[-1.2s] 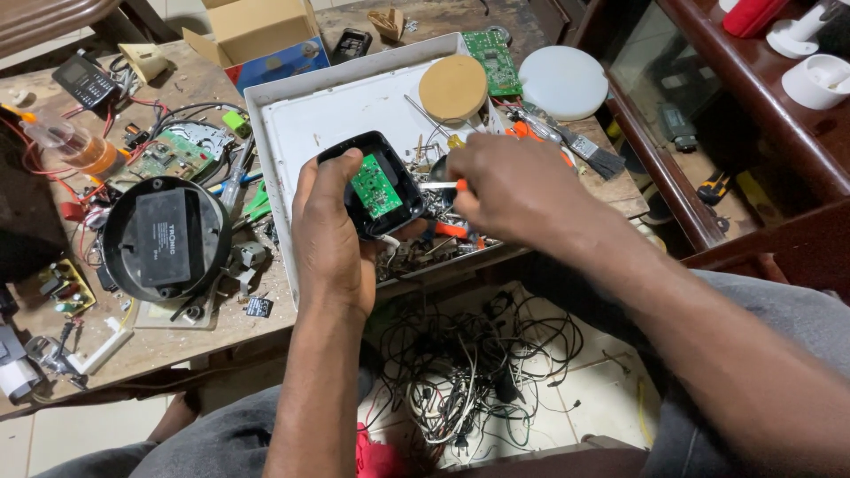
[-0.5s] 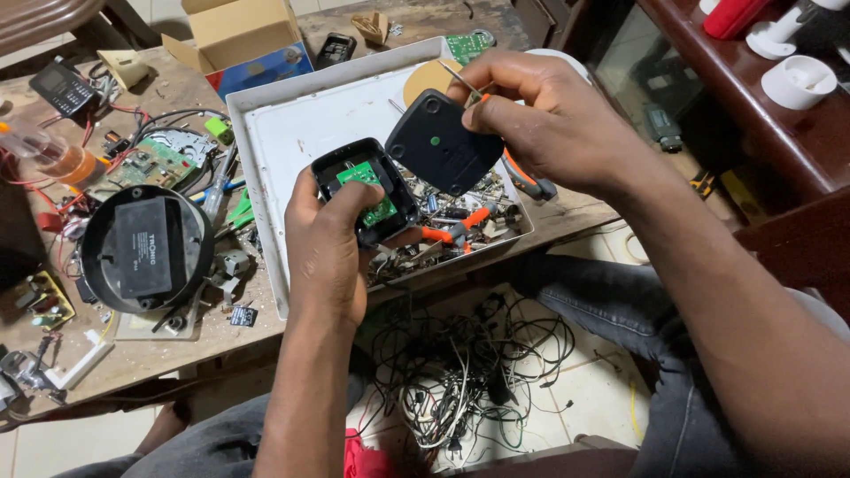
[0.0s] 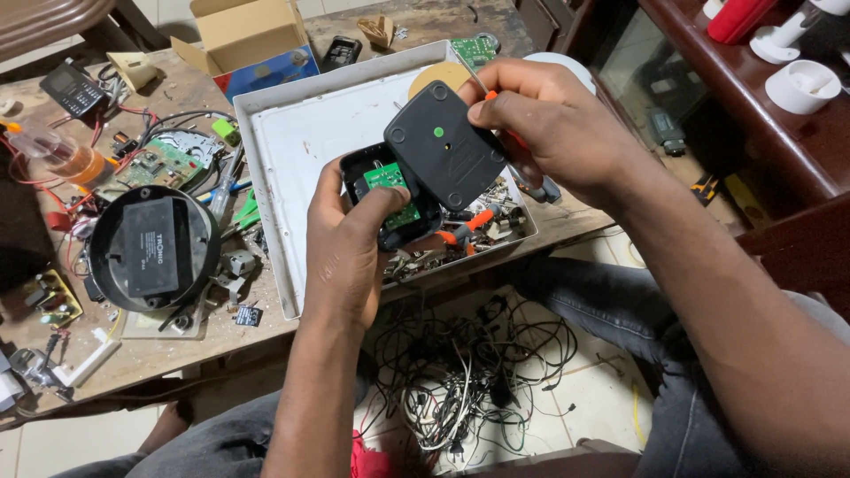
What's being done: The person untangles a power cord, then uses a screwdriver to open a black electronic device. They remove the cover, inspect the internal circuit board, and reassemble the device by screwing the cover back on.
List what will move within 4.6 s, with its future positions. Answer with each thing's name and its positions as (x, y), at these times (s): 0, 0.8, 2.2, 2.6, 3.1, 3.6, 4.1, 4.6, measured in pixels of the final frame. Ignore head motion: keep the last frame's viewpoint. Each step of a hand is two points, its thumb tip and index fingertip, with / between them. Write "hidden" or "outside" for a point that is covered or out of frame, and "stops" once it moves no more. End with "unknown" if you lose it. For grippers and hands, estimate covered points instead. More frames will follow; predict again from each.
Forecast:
black device housing with green circuit board: (389, 197) (365, 211) (359, 199) (352, 189) (355, 218) (351, 224) (346, 221) (356, 217)
black cover with green sticker: (445, 145) (401, 176) (388, 170) (371, 168) (354, 186) (353, 184) (341, 182) (337, 173)
small orange and black screwdriver: (491, 97) (452, 138) (431, 162) (429, 172) (431, 173) (400, 224) (407, 211) (417, 190)
left hand: (402, 190)/(385, 153) (332, 160)/(363, 152) (329, 144)/(379, 121) (379, 166)/(368, 139) (333, 164)/(336, 152) (324, 163)/(333, 162) (314, 167)/(319, 165) (314, 164)/(307, 152)
right hand: (477, 113)/(467, 118) (438, 152)/(423, 154) (374, 216)/(399, 136) (383, 211)/(397, 140) (386, 207)/(379, 163) (384, 234)/(389, 228) (394, 216)/(398, 210) (411, 196)/(420, 196)

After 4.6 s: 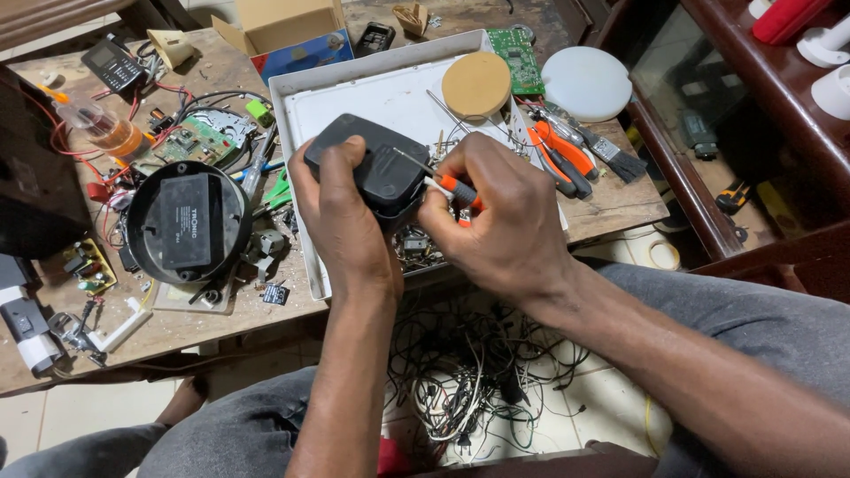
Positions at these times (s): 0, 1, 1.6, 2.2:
black device housing with green circuit board: (385, 207) (371, 215) (367, 225) (371, 205)
black cover with green sticker: (368, 162) (354, 164) (347, 178) (384, 162)
small orange and black screwdriver: (449, 183) (422, 192) (425, 207) (444, 181)
left hand: (347, 152)/(339, 139) (320, 155)/(328, 157) (325, 155)/(333, 163) (338, 138)/(361, 135)
right hand: (441, 189)/(452, 189) (407, 206)/(418, 220) (408, 217)/(414, 219) (396, 223)/(418, 143)

